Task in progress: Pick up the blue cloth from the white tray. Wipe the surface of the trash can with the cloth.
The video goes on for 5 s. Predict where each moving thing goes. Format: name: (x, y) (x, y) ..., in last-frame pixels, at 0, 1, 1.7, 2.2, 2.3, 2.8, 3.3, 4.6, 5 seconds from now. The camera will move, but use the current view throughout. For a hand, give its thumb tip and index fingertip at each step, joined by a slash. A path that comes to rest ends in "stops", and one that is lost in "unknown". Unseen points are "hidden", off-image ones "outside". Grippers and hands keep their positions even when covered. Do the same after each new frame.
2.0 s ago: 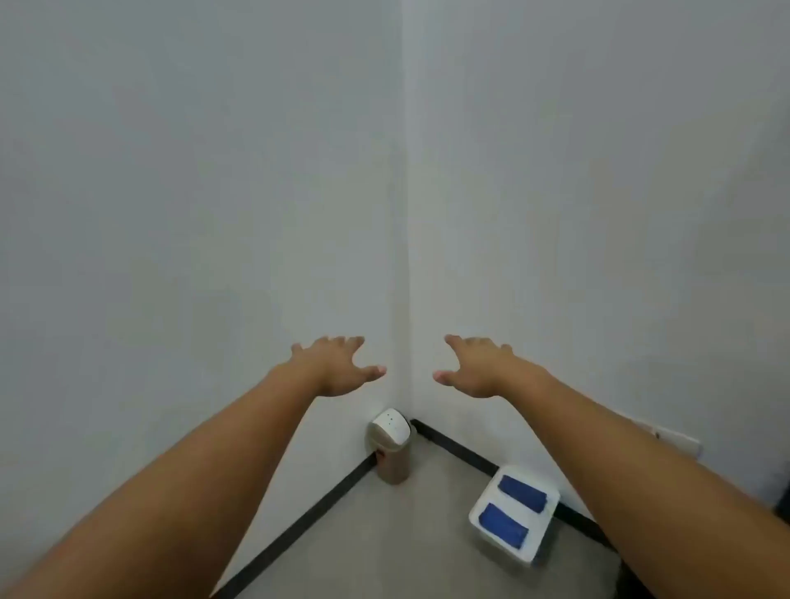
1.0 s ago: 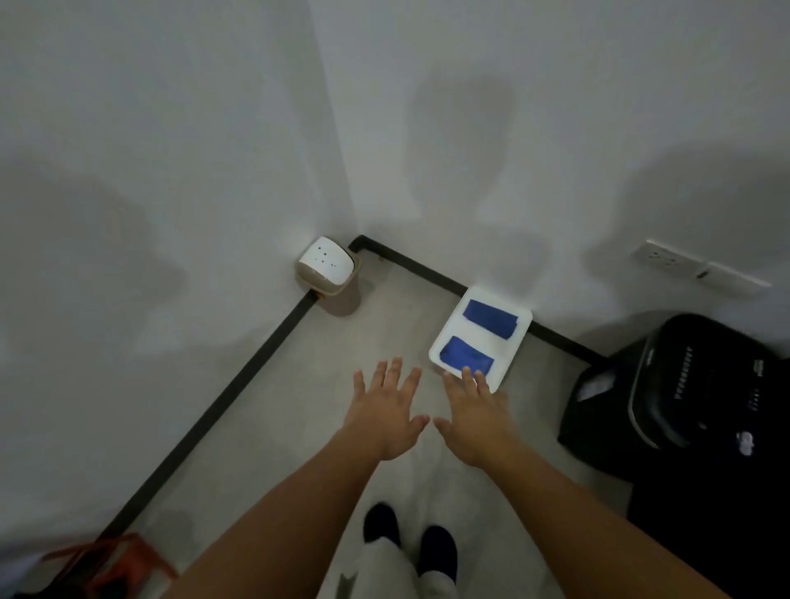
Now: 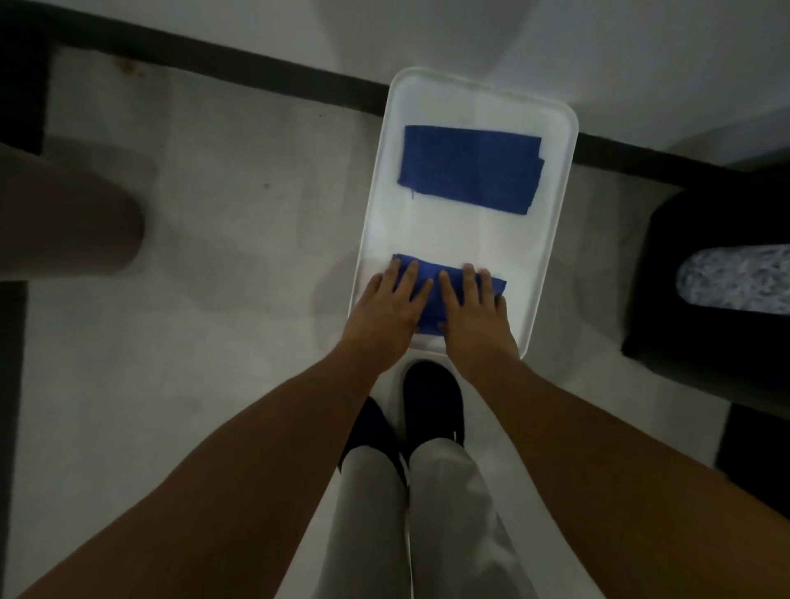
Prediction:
blue cloth with tag: (447, 291) outside outside outside outside outside outside outside outside
beige trash can with white swing lid: (62, 216) (62, 216) (59, 188) (67, 176) (65, 173) (50, 162) (41, 158) (57, 147) (57, 136)
left hand: (412, 323)/(421, 276) outside outside outside outside outside outside outside outside
right hand: (446, 324)/(448, 271) outside outside outside outside outside outside outside outside

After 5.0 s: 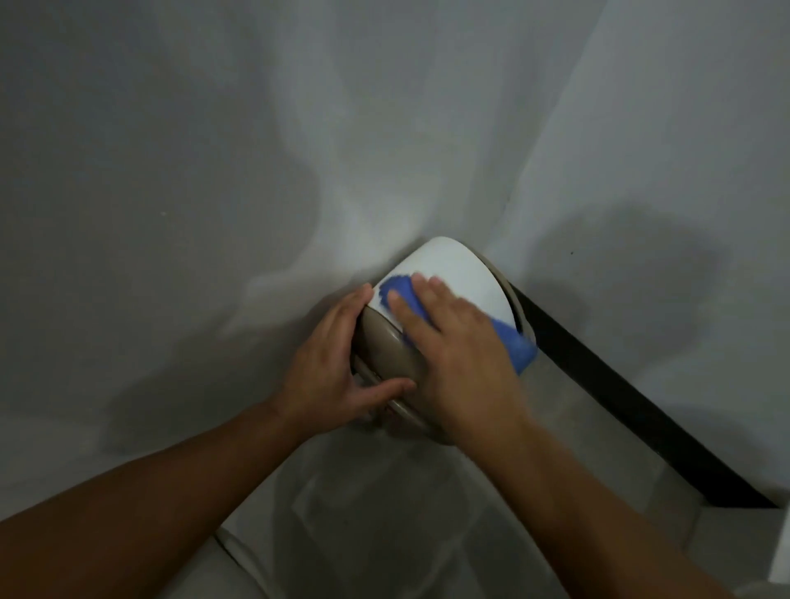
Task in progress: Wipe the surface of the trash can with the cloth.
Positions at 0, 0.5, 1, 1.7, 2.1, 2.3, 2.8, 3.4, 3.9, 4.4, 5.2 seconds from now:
blue cloth with tag: (454, 321) (483, 289) (444, 289) (453, 281) (403, 294) (430, 329) (450, 334) (508, 366) (501, 405) (478, 409) (534, 366)
beige trash can with white swing lid: (442, 333) (433, 342) (428, 342) (435, 335) (452, 336) (452, 329) (462, 330) (460, 331) (471, 347) (441, 338) (436, 351)
left hand: (412, 383)/(368, 293) (411, 378)/(365, 288) (416, 379)/(366, 284) (408, 376)/(372, 297) (409, 372)/(392, 279) (406, 370)/(392, 277) (409, 369)/(397, 274) (403, 370)/(397, 280) (397, 362)/(404, 292) (356, 338)/(377, 311) (341, 357)/(365, 352)
right hand: (399, 370)/(392, 285) (403, 277)/(384, 234) (446, 284)/(436, 229) (453, 286)/(465, 230) (415, 320)/(407, 263) (434, 363)/(438, 300) (448, 362)/(464, 304) (501, 365)/(537, 340) (493, 425)/(532, 385) (492, 422)/(521, 381) (523, 392)/(539, 361)

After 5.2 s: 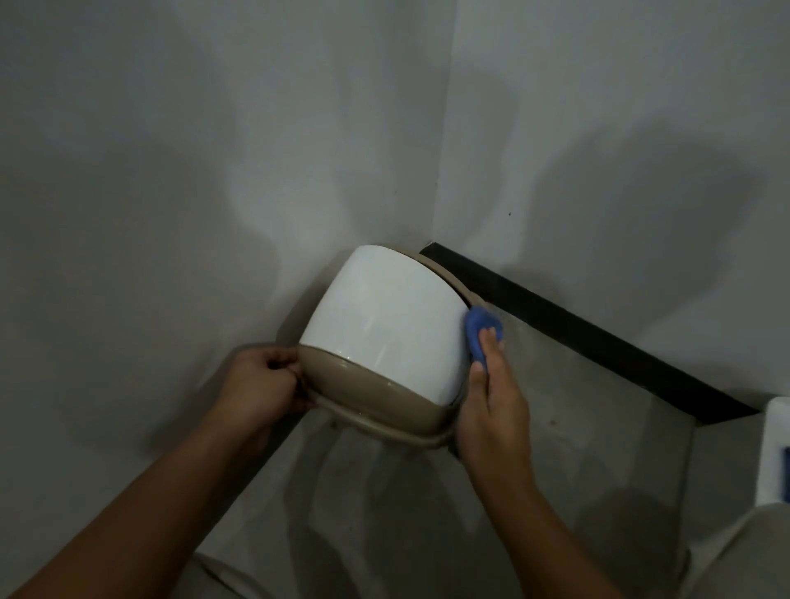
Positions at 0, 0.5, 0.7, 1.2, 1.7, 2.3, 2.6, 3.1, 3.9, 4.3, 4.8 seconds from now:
blue cloth with tag: (481, 336) (419, 445) (352, 490) (359, 387) (434, 417) (764, 421) (548, 389) (470, 357) (470, 366) (455, 446) (494, 423)
beige trash can with white swing lid: (391, 343) (390, 334) (394, 336) (397, 331) (394, 326) (456, 319) (440, 331) (424, 326) (427, 325) (425, 331) (421, 331)
left hand: (296, 374)/(318, 362) (297, 370)/(316, 364) (297, 366)/(313, 358) (291, 368)/(306, 352) (296, 356)/(310, 345) (763, 409)/(730, 294) (397, 295)/(379, 248) (375, 328)/(348, 262) (385, 335)/(354, 266) (374, 338)/(346, 265) (381, 330)/(339, 265)
right hand: (475, 365)/(487, 330) (391, 496)/(415, 449) (358, 482)/(367, 421) (320, 451)/(308, 394) (443, 530)/(413, 475) (721, 334)/(682, 330) (570, 350)/(550, 353) (473, 337)/(483, 321) (457, 386)/(458, 369) (456, 399)/(443, 425) (515, 367)/(506, 377)

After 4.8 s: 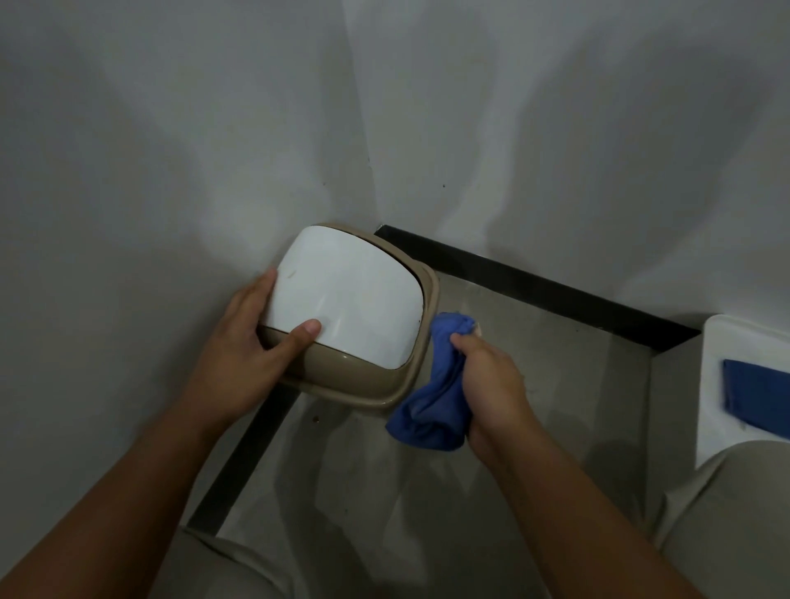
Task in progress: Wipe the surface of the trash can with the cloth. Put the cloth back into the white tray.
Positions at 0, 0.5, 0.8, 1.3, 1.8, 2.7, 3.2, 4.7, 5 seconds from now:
blue cloth with tag: (438, 389) (417, 388) (432, 332) (403, 392) (306, 277) (345, 261) (312, 328) outside outside
beige trash can with white swing lid: (351, 316) (351, 317) (353, 315) (355, 317) (383, 317) (401, 316) (380, 314) (327, 338) (327, 338)
left hand: (311, 322)/(267, 266) (306, 314)/(282, 269) (308, 312)/(285, 272) (309, 315)/(280, 277) (299, 326)/(246, 296) (317, 320)/(251, 286) (277, 314)/(280, 296) outside (766, 572)/(755, 567)
right hand: (452, 334)/(443, 344) (436, 341)/(425, 344) (425, 290)/(424, 303) (403, 339)/(390, 357) (254, 313)/(249, 302) (332, 221)/(346, 223) (328, 363)/(310, 321) outside outside

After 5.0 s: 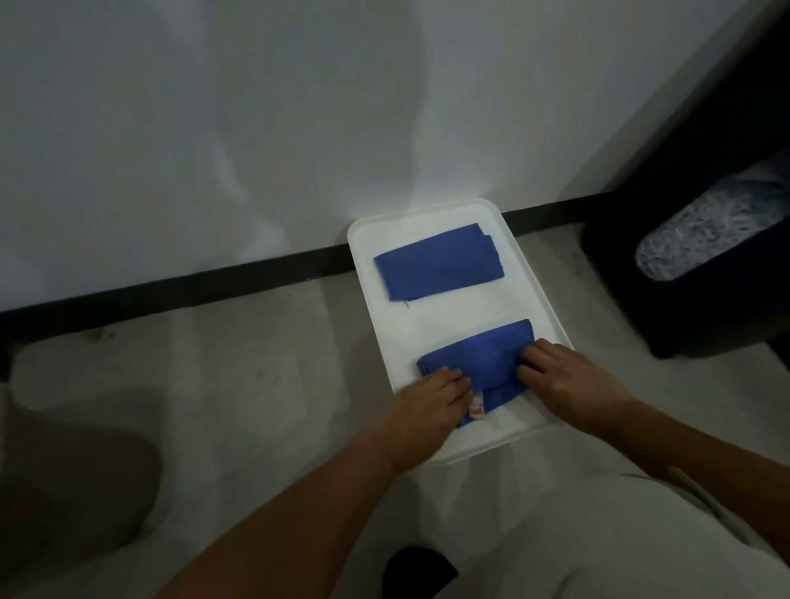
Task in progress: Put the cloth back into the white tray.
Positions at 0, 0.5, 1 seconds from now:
blue cloth with tag: (479, 367) (447, 381) hidden
beige trash can with white swing lid: (62, 488) (62, 488) (99, 409)
left hand: (448, 415)/(454, 409) (151, 484)/(129, 441) outside
right hand: (541, 403)/(530, 385) (295, 283)/(279, 268) outside

